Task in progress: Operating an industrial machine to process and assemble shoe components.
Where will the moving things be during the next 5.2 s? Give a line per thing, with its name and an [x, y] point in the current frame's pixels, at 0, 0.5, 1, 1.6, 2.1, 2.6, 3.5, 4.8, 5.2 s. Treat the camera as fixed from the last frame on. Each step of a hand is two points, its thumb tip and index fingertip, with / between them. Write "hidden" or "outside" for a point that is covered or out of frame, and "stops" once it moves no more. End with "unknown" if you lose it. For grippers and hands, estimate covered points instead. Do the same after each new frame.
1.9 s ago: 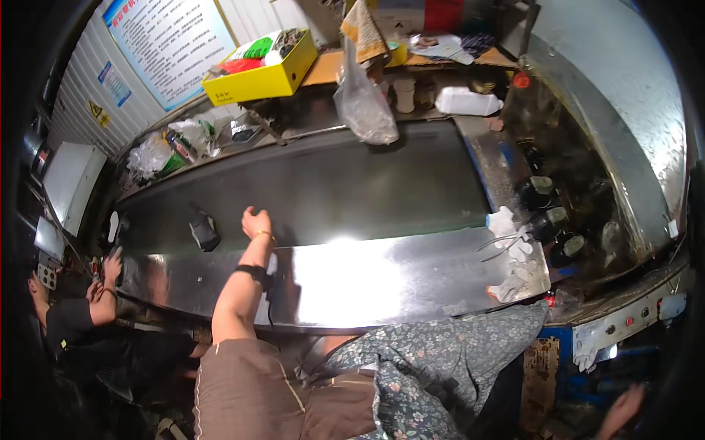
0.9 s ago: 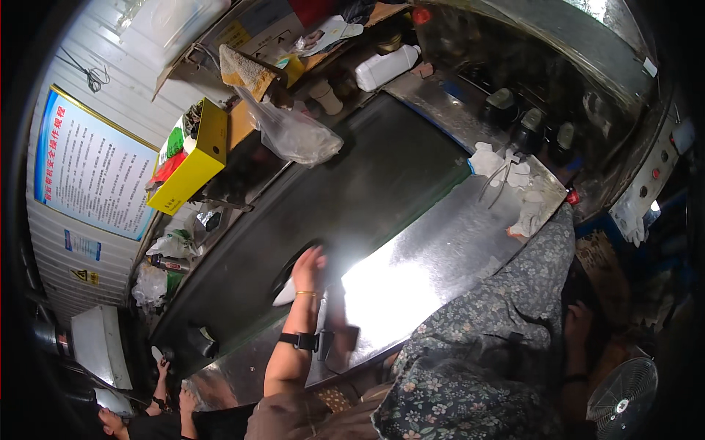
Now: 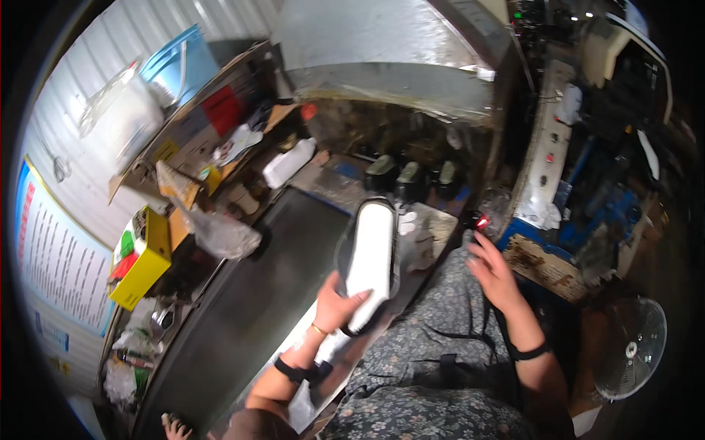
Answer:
black shoe on a green last: [369, 262] [463, 333] [474, 333] [459, 332] [465, 322] [445, 309] [452, 325] [373, 279] [370, 286]
black shoe on a green last: [645, 157] [645, 157] [645, 157] [645, 157] [645, 157] [645, 157] [645, 157] hidden [631, 201]
left hand: [368, 293]/[350, 273] [462, 316]/[447, 274] [475, 316]/[467, 283] [460, 299]/[456, 278] [465, 290]/[459, 273] [439, 277]/[430, 292] [457, 271]/[464, 268] [373, 324]/[353, 289] [423, 281]/[419, 263]
right hand: [474, 261]/[474, 242] [463, 292]/[461, 283] [470, 304]/[470, 287] [478, 307]/[468, 321] [476, 300]/[469, 298] [452, 302]/[472, 289] [456, 276]/[456, 269] unknown

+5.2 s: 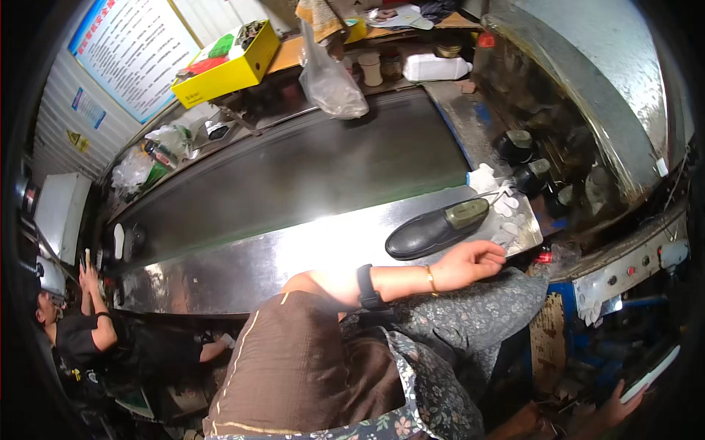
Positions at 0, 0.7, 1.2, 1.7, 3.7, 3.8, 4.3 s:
black shoe on a green last: [436, 230] [436, 230] [453, 229] [529, 264] [660, 360] hidden hidden
black shoe on a green last: [644, 379] [460, 344] [542, 200] [536, 182] stops
left hand: [495, 271]/[503, 253] [470, 301]/[495, 279] [446, 252]/[445, 209] [491, 282]/[509, 246] [457, 315]/[475, 307] [460, 316]/[477, 307] outside
right hand: [625, 390]/[640, 389] [483, 380]/[483, 357] [539, 205]/[557, 205] [538, 300]/[542, 267] [646, 356]/[659, 361] [646, 355]/[660, 361] unknown

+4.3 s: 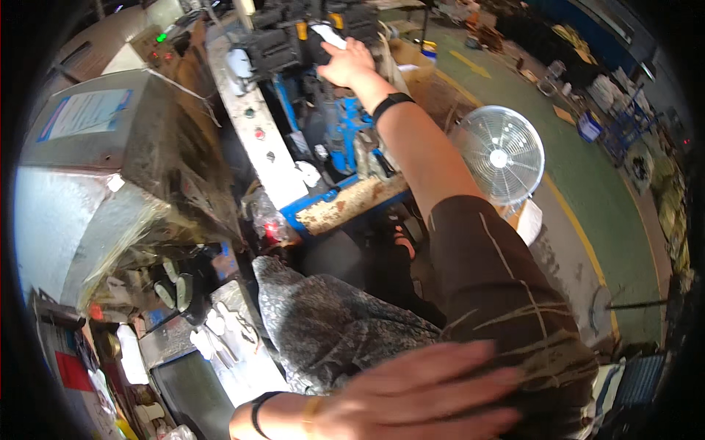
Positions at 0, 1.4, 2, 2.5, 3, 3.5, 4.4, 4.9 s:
black shoe on a green last: [329, 41] [325, 36] [322, 30] [320, 30] [327, 45] [295, 118] [149, 358] [149, 313]
left hand: outside/[466, 411] [494, 343]/[492, 333] [466, 302]/[456, 262] [439, 317]/[435, 318] [419, 345]/[433, 316] [258, 332]/[269, 315] [154, 365]/[149, 358] [157, 311]/[150, 303]
right hand: [320, 69]/[325, 43] [309, 60]/[317, 34] [309, 45]/[314, 33] [303, 37]/[317, 31] [318, 81]/[322, 51] [327, 171]/[317, 126] [296, 352]/[285, 352] [297, 349]/[287, 351]

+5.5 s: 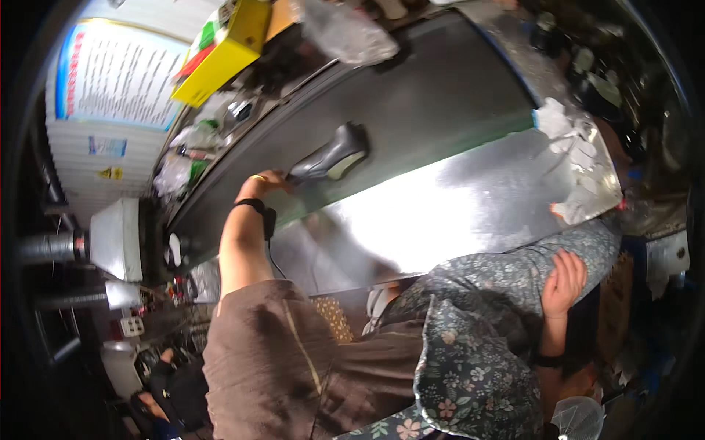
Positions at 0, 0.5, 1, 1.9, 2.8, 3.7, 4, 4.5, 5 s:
black shoe on a green last: [331, 156] [341, 142] [565, 288] [562, 320] [564, 296] [617, 323] hidden hidden hidden
left hand: [275, 192]/[277, 177] [334, 184]/[311, 168] [499, 282]/[534, 297] [583, 301]/[605, 286] [575, 249]/[562, 250] [593, 293]/[599, 262] [526, 304]/[537, 300] [535, 300]/[536, 299] [532, 303]/[545, 297]
right hand: [552, 270]/[552, 257] [550, 265]/[550, 254] [640, 295]/[659, 264] [574, 314]/[577, 305] [566, 295]/[581, 285] [586, 342]/[621, 301] unknown

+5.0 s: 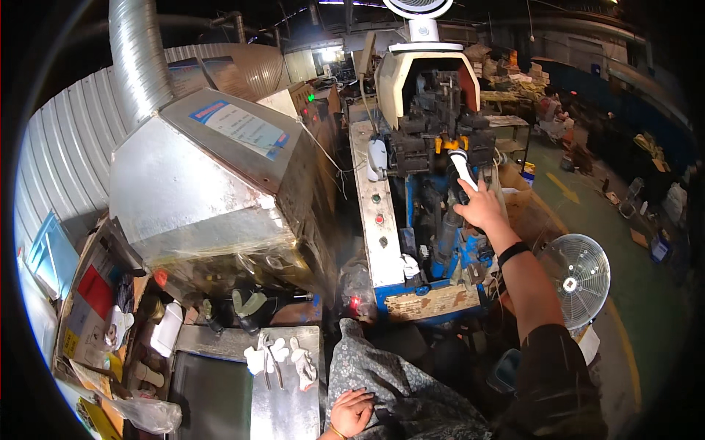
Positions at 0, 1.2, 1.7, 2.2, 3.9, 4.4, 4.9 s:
black shoe on a green last: hidden hidden hidden hidden outside outside [240, 439]
right hand: [459, 209]/[462, 180] [454, 202]/[457, 174] [457, 203]/[459, 176] [458, 205]/[461, 178] [408, 381]/[403, 377] [422, 371]/[417, 368] [349, 375]/[340, 358]

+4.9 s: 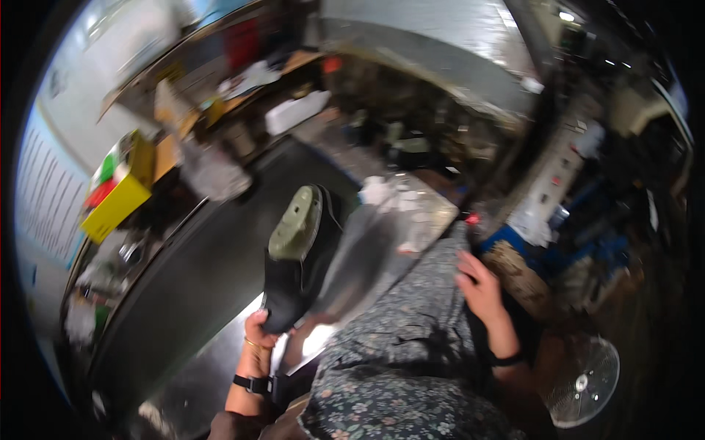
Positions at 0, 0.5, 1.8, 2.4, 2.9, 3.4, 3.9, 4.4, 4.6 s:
black shoe on a green last: hidden [638, 241] [638, 241] [638, 241] [644, 225] [628, 223] [438, 330] [458, 184] [439, 161]
black shoe on a green last: [300, 255] [460, 331] [430, 298] [427, 297] [354, 261] [359, 262] [359, 262] [373, 254] [353, 275]
left hand: [259, 307]/[283, 297] [481, 269]/[490, 285] [418, 254]/[420, 263] [415, 313]/[406, 288] [339, 308]/[355, 291] [441, 299]/[448, 282] [434, 344]/[429, 319] [366, 280]/[354, 242] [359, 267]/[362, 255]
right hand: [462, 277]/[468, 255] [472, 307]/[481, 289] [439, 291]/[452, 281] [441, 289]/[454, 277] [631, 235]/[648, 223] [603, 252]/[629, 235] [428, 351]/[429, 318] [454, 197]/[465, 189] [377, 265]/[388, 239]

